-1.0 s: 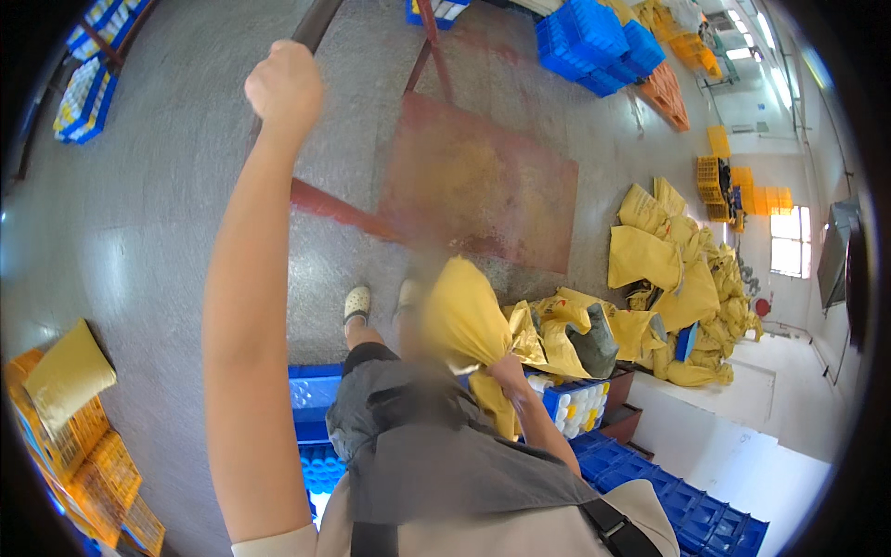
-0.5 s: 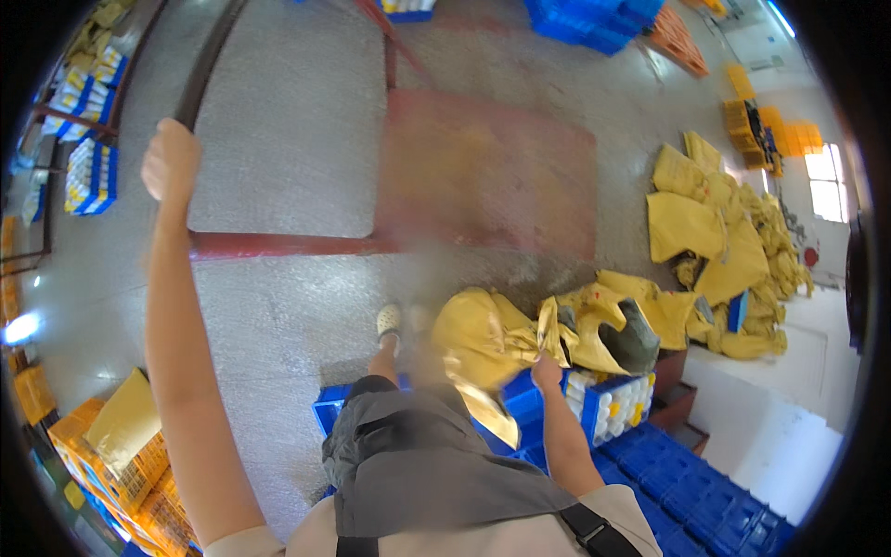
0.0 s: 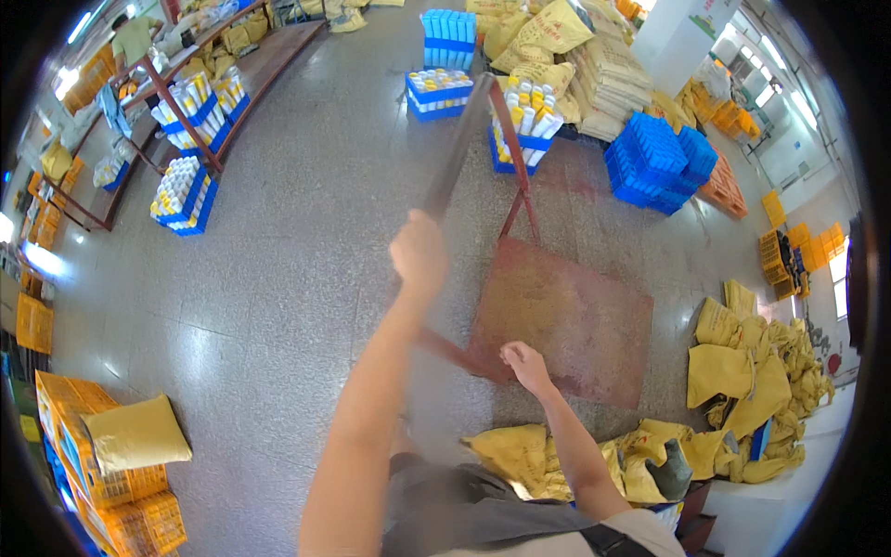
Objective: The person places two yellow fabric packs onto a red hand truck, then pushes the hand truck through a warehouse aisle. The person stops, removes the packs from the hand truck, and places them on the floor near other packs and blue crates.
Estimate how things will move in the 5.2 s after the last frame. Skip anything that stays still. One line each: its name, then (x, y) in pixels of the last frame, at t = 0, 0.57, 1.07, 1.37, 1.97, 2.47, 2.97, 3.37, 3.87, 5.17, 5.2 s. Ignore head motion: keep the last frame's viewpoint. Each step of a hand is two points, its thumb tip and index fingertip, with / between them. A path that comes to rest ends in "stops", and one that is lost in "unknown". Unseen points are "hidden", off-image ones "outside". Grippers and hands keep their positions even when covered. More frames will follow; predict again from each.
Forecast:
red hand truck: (550, 317) (492, 272) (529, 277) (506, 275) (446, 199) (399, 171) (347, 156) (330, 141) (308, 107) (324, 32) (326, 30)
left hand: (424, 232)/(418, 229) (412, 209)/(401, 207) (400, 196)/(389, 193) (396, 192)/(388, 192) (384, 216)/(379, 228) (153, 271)/(156, 275) (202, 186)/(204, 191) (224, 142)/(224, 146) (221, 114)/(219, 117) (319, 13)/(319, 16) (322, 12)/(321, 14)
right hand: (505, 355)/(504, 353) (470, 369)/(469, 376) (468, 465)/(470, 470) (432, 448)/(428, 453) (430, 161)/(432, 176) (428, 159)/(427, 172) (319, 178)/(319, 185) (240, 168)/(246, 171) (206, 122)/(211, 125) (260, 22)/(260, 24) (262, 20)/(262, 22)

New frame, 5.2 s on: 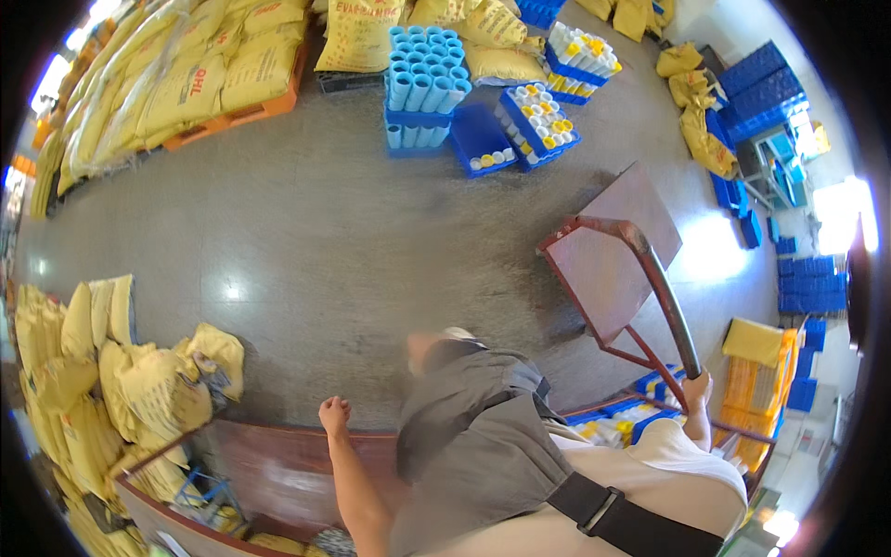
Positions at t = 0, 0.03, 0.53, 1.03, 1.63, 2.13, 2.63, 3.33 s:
red hand truck: (613, 258) (606, 257) (472, 267) (297, 257) (171, 221) (97, 209) (64, 206) (40, 222)
left hand: (342, 396)/(344, 396) (328, 392)/(330, 392) (228, 390)/(233, 391) (144, 361)/(147, 362) (97, 317)/(102, 320) (66, 290)/(68, 292) (46, 278)/(47, 279) (36, 294)/(38, 295)
right hand: (692, 375)/(698, 366) (685, 380)/(692, 370) (538, 390)/(559, 385) (309, 326)/(335, 326) (138, 245)/(146, 250) (72, 194)/(75, 196) (48, 187)/(49, 191) (29, 210)/(30, 210)

